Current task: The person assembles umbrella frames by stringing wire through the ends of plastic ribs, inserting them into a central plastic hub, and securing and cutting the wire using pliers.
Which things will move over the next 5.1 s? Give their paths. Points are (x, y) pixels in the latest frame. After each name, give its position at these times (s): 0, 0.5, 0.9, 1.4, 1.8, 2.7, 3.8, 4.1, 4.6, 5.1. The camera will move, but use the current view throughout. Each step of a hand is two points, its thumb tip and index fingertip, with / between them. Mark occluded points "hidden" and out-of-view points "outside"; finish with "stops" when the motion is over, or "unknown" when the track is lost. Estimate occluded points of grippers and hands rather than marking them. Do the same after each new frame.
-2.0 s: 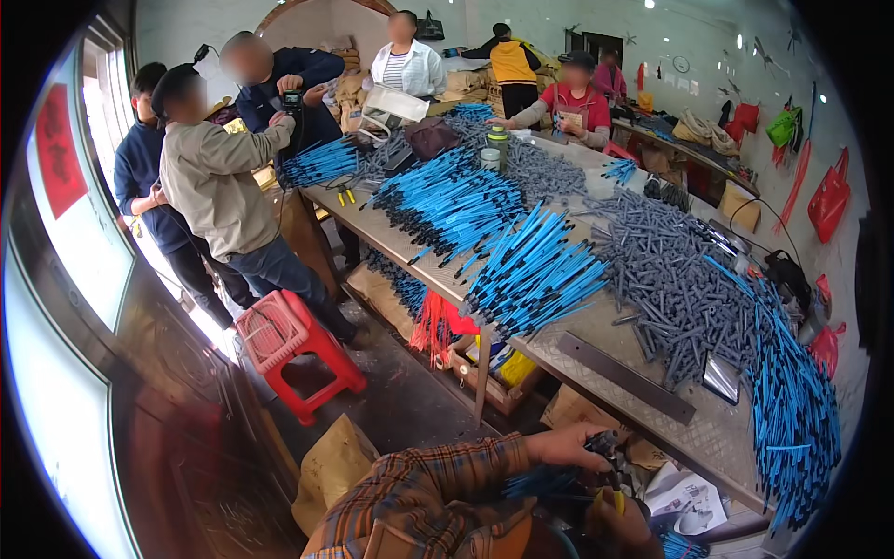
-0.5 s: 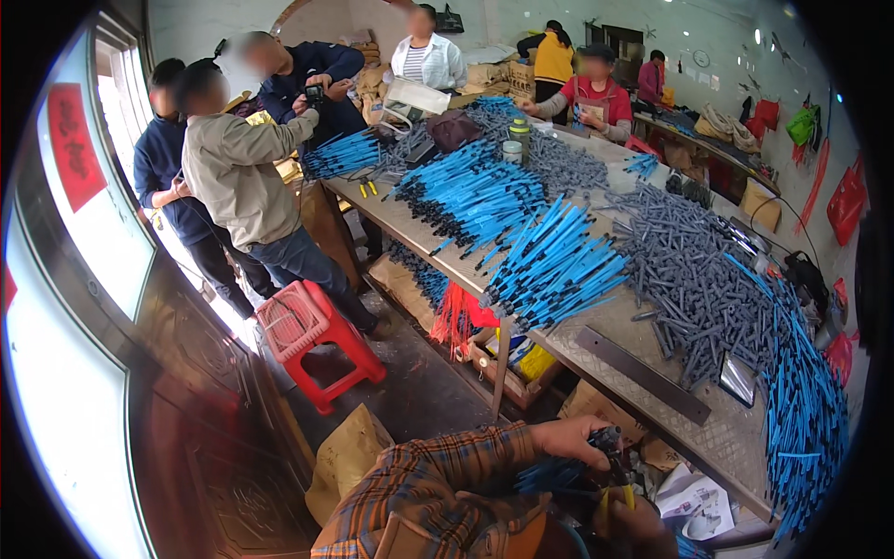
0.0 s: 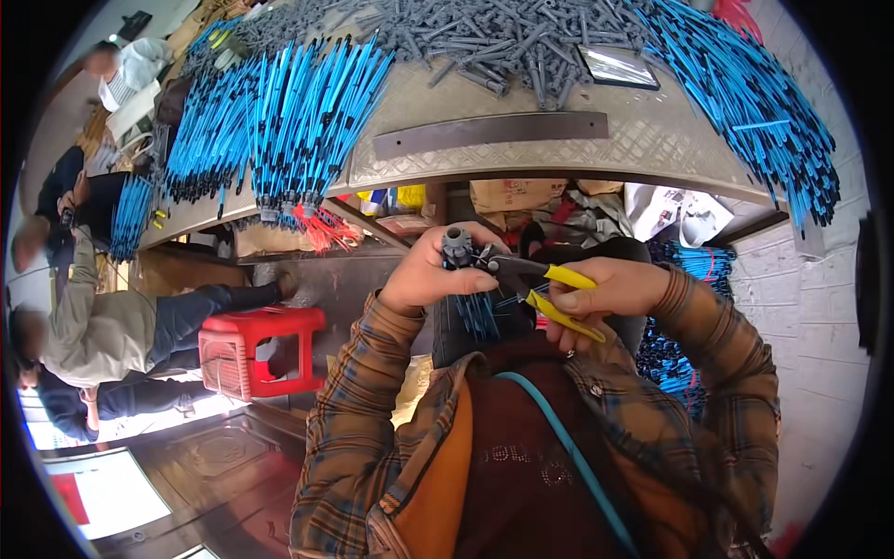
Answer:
blue umbrella rib assembly: (472, 296) (474, 299) (478, 289) (479, 300) (462, 280) (479, 293) (505, 283) (454, 252) (546, 262) (508, 302)
yellow-handled pliers: (545, 286) (546, 284) (549, 276) (569, 240) (545, 156) (535, 138) (691, 156) stops
left hand: (493, 290)/(502, 251) (495, 297)/(503, 265) (500, 284)/(499, 261) (528, 259)/(516, 239) (489, 226)/(484, 202) (508, 243)/(496, 205) (536, 245)/(530, 229) (456, 203)/(448, 198) (409, 200)/(428, 206) (450, 261)/(475, 264)
right hand: (559, 300)/(553, 310) (566, 297)/(565, 311) (566, 288)/(568, 300) (580, 273)/(583, 274) (561, 207)/(563, 185) (551, 204)/(542, 183) (535, 272)/(521, 256) (556, 250)/(544, 228) (546, 274)/(530, 233) (536, 324)/(509, 289)

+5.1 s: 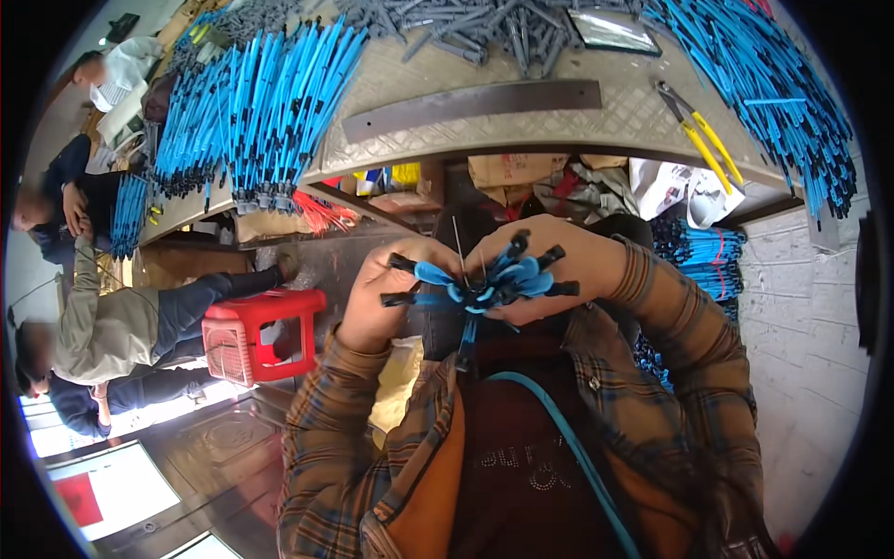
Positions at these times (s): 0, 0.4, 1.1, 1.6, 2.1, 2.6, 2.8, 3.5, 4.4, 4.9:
blue umbrella rib assembly: (478, 291) (466, 331) (468, 321) (479, 310) (486, 318) (449, 324) (447, 330) (464, 313) (452, 333) (483, 299)
left hand: (413, 247)/(444, 249) (456, 316)/(466, 318) (446, 287)/(453, 289) (470, 269)/(474, 272) (474, 308)/(474, 305) (402, 257)/(396, 229) (432, 247)/(417, 226) (457, 301)/(458, 294) (459, 329)/(468, 320) (456, 275)/(447, 253)
right hand: (508, 315)/(480, 275) (496, 352)/(453, 286) (500, 316)/(475, 279) (487, 288)/(485, 280) (491, 296)/(491, 293) (486, 314)/(488, 314) (480, 322)/(485, 320) (483, 307)/(475, 291) (466, 332)/(459, 319) (505, 294)/(504, 282)

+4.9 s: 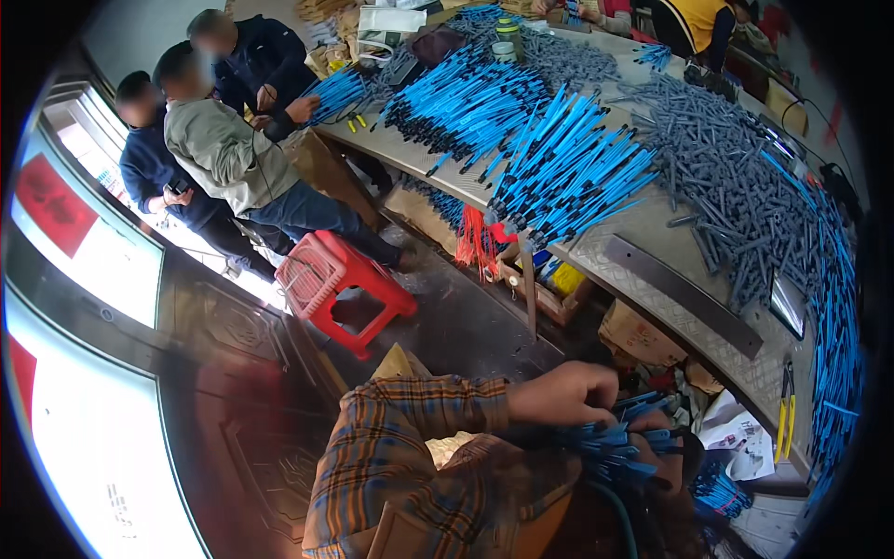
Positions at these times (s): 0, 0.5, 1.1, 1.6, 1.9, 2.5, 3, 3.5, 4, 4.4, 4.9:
blue umbrella rib assembly: (615, 436) (616, 446) (614, 436) (608, 453) (605, 444) (601, 432) (594, 441) (593, 444) (596, 436) (597, 436) (591, 442)
gray plastic hub: hidden hidden hidden hidden hidden hidden hidden (642, 359) (611, 420) (613, 419) (603, 429)
left hand: (615, 409)/(617, 389) (629, 433)/(616, 441) (631, 412)/(619, 425) (634, 429)/(622, 440) (626, 421)/(616, 428) (661, 353)/(668, 345) (682, 214)/(681, 202) (632, 363)/(644, 354) (605, 413)/(619, 415) (607, 417)/(617, 415) (600, 423)/(612, 423)
right hand: (630, 443)/(632, 434) (632, 447)/(640, 423) (627, 430)/(599, 414) (599, 462)/(596, 429) (585, 457)/(582, 444) (600, 439)/(589, 426) (591, 449)/(584, 424) (594, 449)/(587, 424) (593, 443)/(592, 425) (591, 444)/(590, 425) (585, 449)/(588, 438)

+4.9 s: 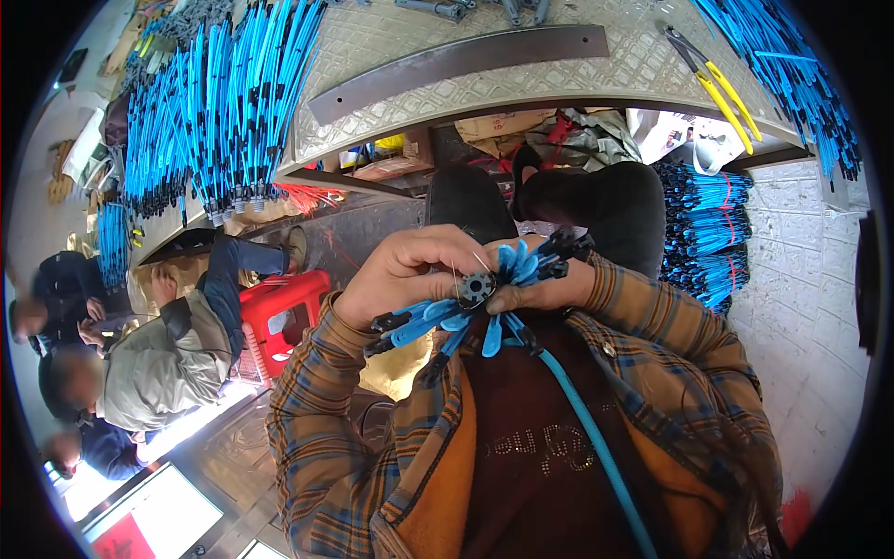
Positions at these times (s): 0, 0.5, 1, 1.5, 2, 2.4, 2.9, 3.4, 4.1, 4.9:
blue umbrella rib assembly: (482, 303) (483, 310) (512, 261) (524, 251) (536, 269) (506, 298) (512, 319) (529, 295) (531, 302) (504, 152)
gray plastic hub: (475, 288) (478, 289) (487, 283) (496, 277) (504, 272) (472, 288) (495, 303) (507, 292) hidden hidden
left hand: (464, 285)/(479, 272) (455, 303)/(480, 266) (485, 292)/(492, 255) (495, 275)/(498, 244) (497, 301)/(502, 261) (473, 310)/(470, 274) (487, 322)/(487, 294) (504, 309)/(496, 271) (506, 339)/(513, 235) (440, 225)/(396, 163)
right hand: (487, 312)/(487, 291) (493, 302)/(481, 284) (470, 264)/(448, 242) (501, 264)/(487, 240) (515, 266)/(500, 250) (497, 292)/(486, 279) (514, 304)/(502, 287) (517, 295)/(506, 263) (504, 306)/(479, 261) (495, 196)/(480, 163)

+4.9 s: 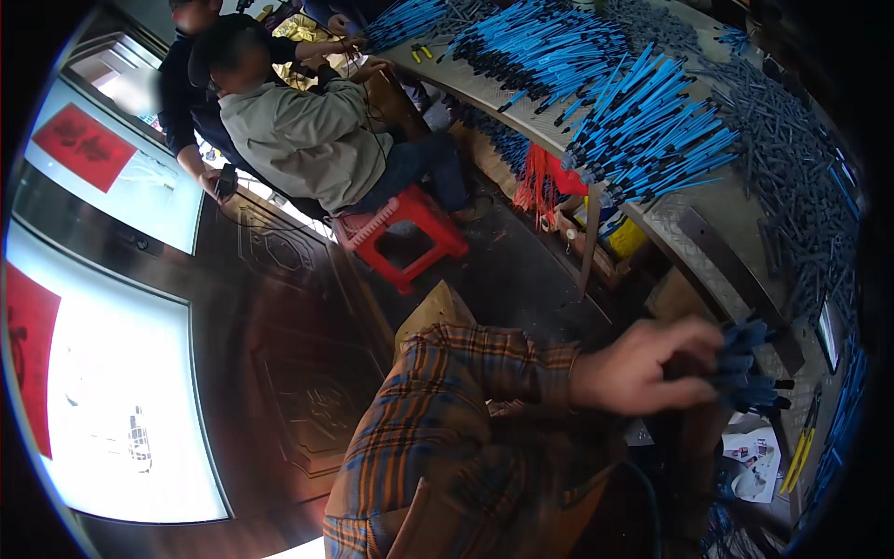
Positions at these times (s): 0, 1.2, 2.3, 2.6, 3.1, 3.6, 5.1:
blue umbrella rib assembly: (738, 372) (698, 370) (688, 396) (688, 385) (672, 403) (665, 445) (693, 403)
gray plastic hub: hidden (702, 372) (684, 385) (684, 373) (669, 399) hidden hidden
left hand: (702, 369)/(713, 316) (687, 386)/(703, 355) (681, 402)/(689, 382) (681, 392)/(686, 374) (664, 410)/(671, 392) (654, 458)/(665, 441) (684, 418)/(696, 393)
right hand: (702, 381)/(702, 353) (651, 411)/(670, 381) (666, 402)/(664, 403) (673, 393)/(672, 393) (683, 417)/(689, 401) (658, 459)/(671, 443) (700, 417)/(707, 408)

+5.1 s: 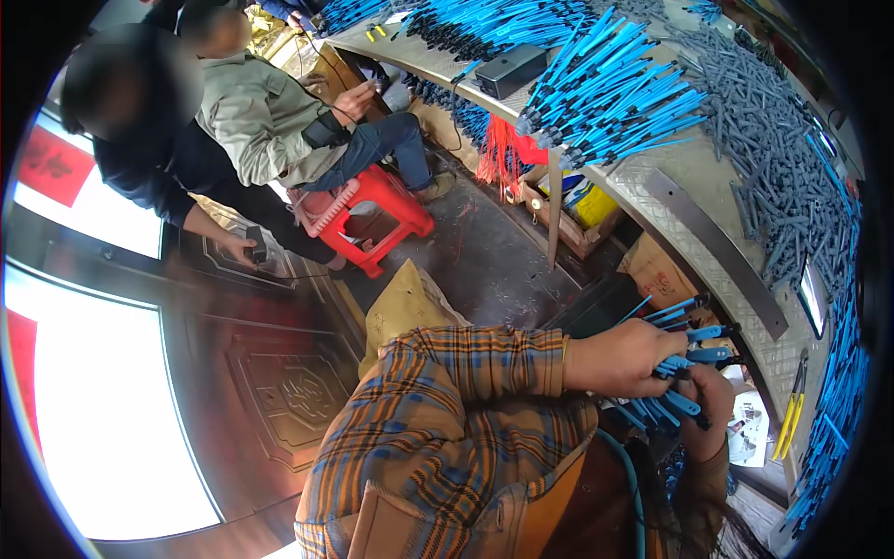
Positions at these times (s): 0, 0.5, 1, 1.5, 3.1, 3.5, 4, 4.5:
blue umbrella rib assembly: (670, 370) (717, 382) (695, 379) (669, 366) (529, 266) (675, 358) (625, 383) (634, 370)
yellow-handled pliers: (795, 401) (795, 401) (795, 401) (795, 401) (795, 401) (795, 411) (650, 296) (708, 406)
gray plastic hub: hidden hidden hidden hidden hidden (672, 352) (621, 379) (626, 363)
left hand: (661, 386)/(673, 360) (707, 400)/(720, 375) (683, 399)/(699, 372) (663, 384)/(673, 355) (538, 263)/(532, 263) (662, 372)/(667, 353) (619, 411)/(626, 400) (635, 385)/(641, 368)
right hand: (679, 384)/(686, 374) (720, 404)/(729, 386) (708, 391)/(711, 381) (689, 373)/(690, 363) (717, 380)/(723, 361) (789, 425)/(798, 422) (655, 321)/(653, 295) (717, 440)/(722, 409)

